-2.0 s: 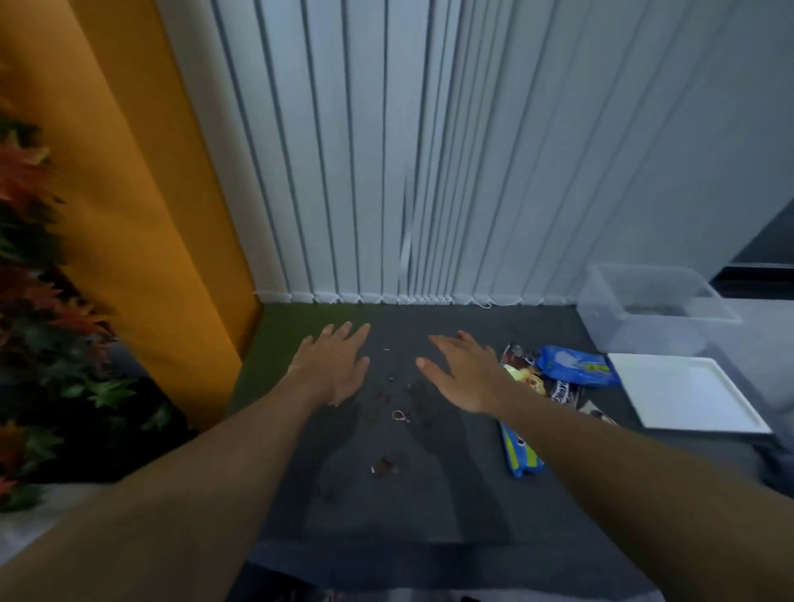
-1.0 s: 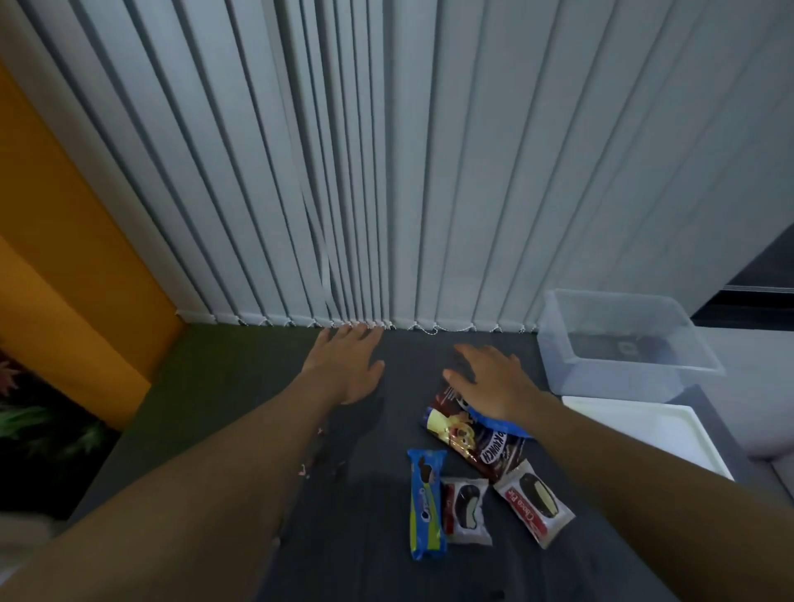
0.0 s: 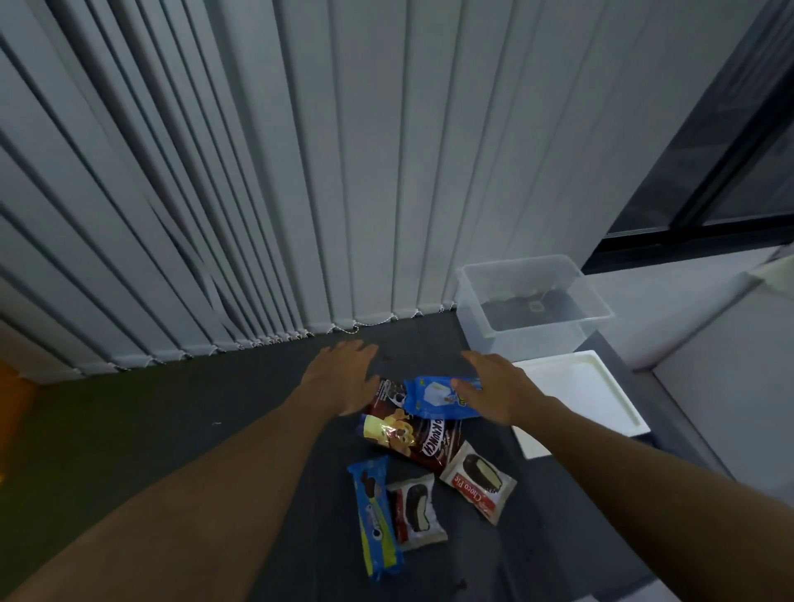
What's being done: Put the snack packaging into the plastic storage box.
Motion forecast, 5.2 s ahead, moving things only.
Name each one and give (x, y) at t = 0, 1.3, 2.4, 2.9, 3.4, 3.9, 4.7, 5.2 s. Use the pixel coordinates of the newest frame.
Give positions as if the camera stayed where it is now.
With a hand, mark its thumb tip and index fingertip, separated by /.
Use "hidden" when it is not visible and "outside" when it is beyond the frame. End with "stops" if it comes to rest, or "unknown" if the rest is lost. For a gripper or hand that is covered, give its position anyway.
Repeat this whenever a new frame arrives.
wide blue snack packet: (440, 397) (443, 391) (559, 273) (541, 303) (548, 306) stops
long blue and green Oreo packet: (376, 516) (380, 449) (479, 309) (467, 320) (492, 283) (516, 304) (522, 321) (518, 315)
left hand: (378, 373)/(373, 338) (397, 429)/(360, 391) (493, 296)/(468, 269) (481, 306)/(453, 282) (505, 271)/(478, 244) (530, 291)/(507, 272) (539, 335)/(514, 300) (515, 300)/(497, 276)
right hand: (452, 381)/(463, 352) (460, 408)/(444, 385) (564, 286)/(557, 271) (541, 323)/(537, 300) (564, 282)/(569, 258) (566, 293)/(583, 261) (562, 298)/(576, 264) (557, 286)/(564, 260)

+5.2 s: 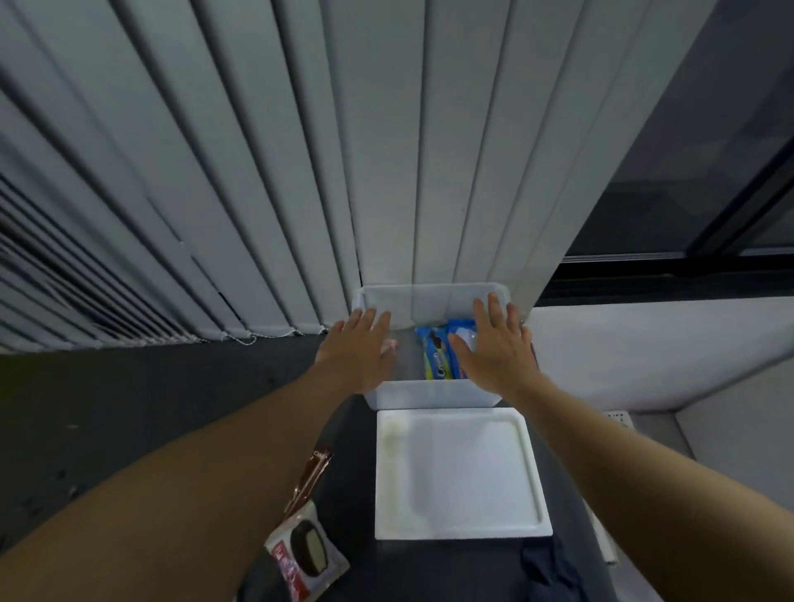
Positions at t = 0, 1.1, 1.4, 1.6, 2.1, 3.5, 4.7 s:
white Choco Pie packet: (221, 576) (221, 576) (234, 574) (235, 573) (241, 451) (314, 352) (396, 350)
white and red Choco Pie packet: (306, 554) (306, 554) (304, 556) (309, 544) (320, 439) (389, 358) hidden
left hand: (394, 343)/(386, 306) (241, 543)/(225, 503) (242, 578)/(228, 525) (247, 576)/(220, 523) (254, 471)/(221, 435) (318, 348)/(292, 322) (413, 374)/(402, 344)
right hand: (454, 331)/(480, 296) (278, 510)/(289, 458) (292, 588)/(284, 509) (294, 567)/(283, 501) (313, 449)/(310, 414) (393, 346)/(395, 325) (474, 347)/(508, 295)

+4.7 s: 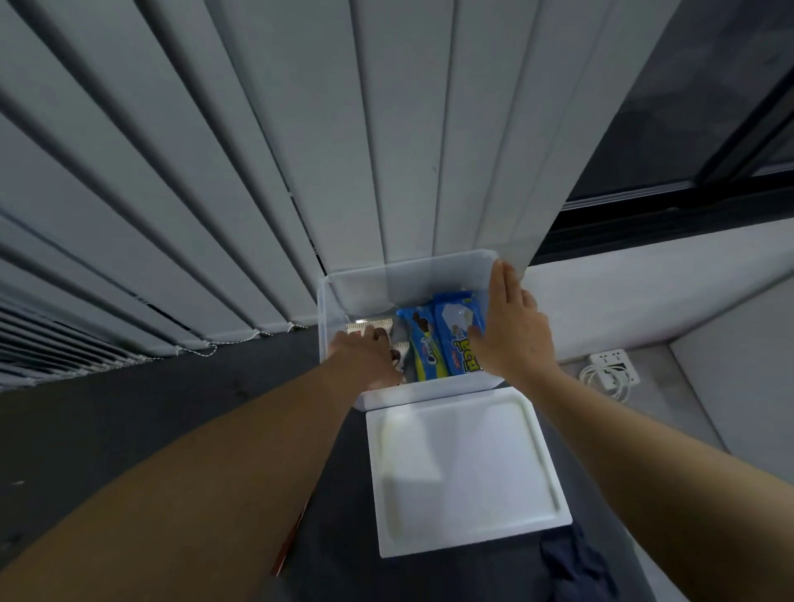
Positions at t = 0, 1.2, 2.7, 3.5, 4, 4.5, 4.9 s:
brown Koko Krunch bag: (292, 540) (292, 540) (236, 504) (220, 421) (376, 331) (402, 345) (394, 347)
left hand: (400, 369)/(384, 332) (385, 329)/(364, 279) (205, 503)/(184, 481) (176, 437)/(166, 415) (311, 356)/(316, 333) (347, 346)/(319, 302) (340, 342)/(317, 298)
right hand: (466, 328)/(499, 263) (460, 328)/(499, 261) (280, 497)/(276, 453) (285, 356)/(282, 308) (439, 304)/(430, 239) (435, 352)/(461, 284) (384, 367)/(409, 310)

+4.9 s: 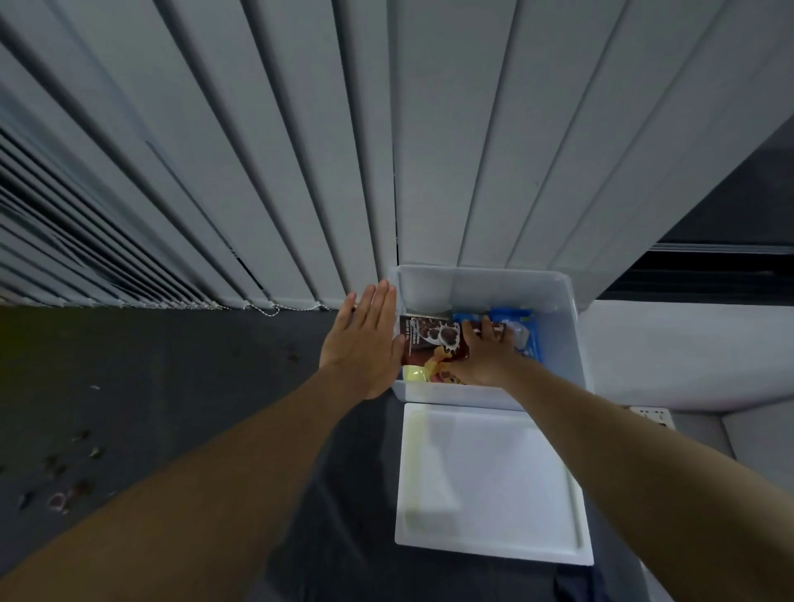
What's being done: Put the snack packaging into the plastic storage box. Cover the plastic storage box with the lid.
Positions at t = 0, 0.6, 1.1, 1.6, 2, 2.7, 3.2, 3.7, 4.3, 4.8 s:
white rectangular box lid: (491, 480) (491, 480) (491, 480) (491, 480) (486, 480) (492, 461) (484, 398) (486, 365) (478, 327) (476, 324)
left hand: (402, 330)/(389, 284) (405, 334)/(389, 287) (421, 371)/(410, 351) (434, 480)/(419, 437) (435, 489)/(428, 466) (400, 446)/(403, 439) (384, 382)/(393, 361) (388, 346)/(386, 317) (395, 320)/(395, 292) (450, 318)/(413, 270)
right hand: (433, 364)/(465, 316) (470, 342)/(490, 300) (527, 383)/(557, 335) (539, 496)/(563, 462) (545, 504)/(561, 454) (602, 479)/(603, 445) (582, 402)/(589, 360) (593, 361)/(577, 354) (573, 329)/(580, 304) (499, 307)/(540, 283)

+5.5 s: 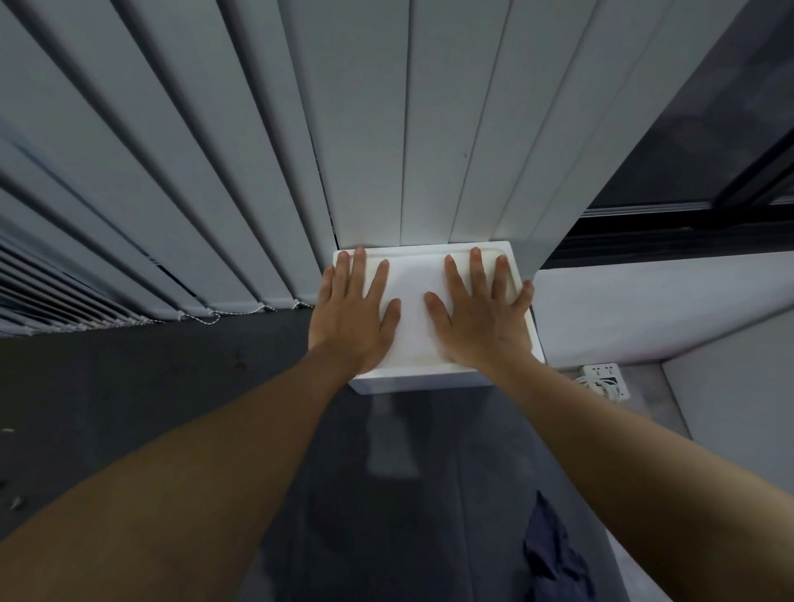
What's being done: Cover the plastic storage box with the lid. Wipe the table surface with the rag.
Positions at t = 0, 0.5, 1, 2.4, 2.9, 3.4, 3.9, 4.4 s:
left hand: (394, 297)/(379, 257) (403, 302)/(386, 257) (399, 303)/(385, 265) (347, 342)/(333, 293) (31, 496)/(4, 434) outside unknown
right hand: (433, 293)/(456, 255) (430, 294)/(455, 254) (429, 301)/(453, 261) (379, 329)/(404, 285) (131, 430)/(180, 349) outside outside outside

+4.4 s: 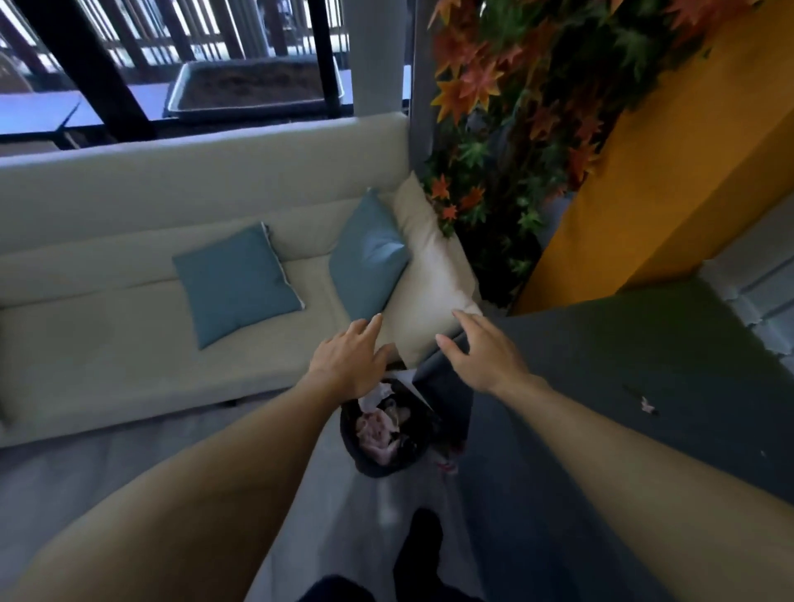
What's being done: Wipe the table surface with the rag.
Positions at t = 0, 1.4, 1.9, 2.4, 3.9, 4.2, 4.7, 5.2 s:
trash bin with black liner: (386, 428) (384, 416) (363, 422) (357, 366) (437, 468) (463, 554) outside outside
crumpled white tissue: (375, 397) (373, 395) (347, 398) (335, 333) (435, 385) (482, 435) (496, 579) (474, 600)
left hand: (391, 342)/(380, 308) (365, 429)/(358, 413) (342, 426)/(324, 405) (314, 362)/(308, 341) (379, 420)/(389, 382) (403, 469)/(432, 417) (435, 517)/(457, 480) (420, 549)/(437, 486)
right hand: (440, 333)/(456, 307) (408, 427)/(417, 415) (392, 427)/(403, 410) (402, 362)/(411, 343) (512, 466)/(528, 436) (450, 503)/(442, 447) outside outside

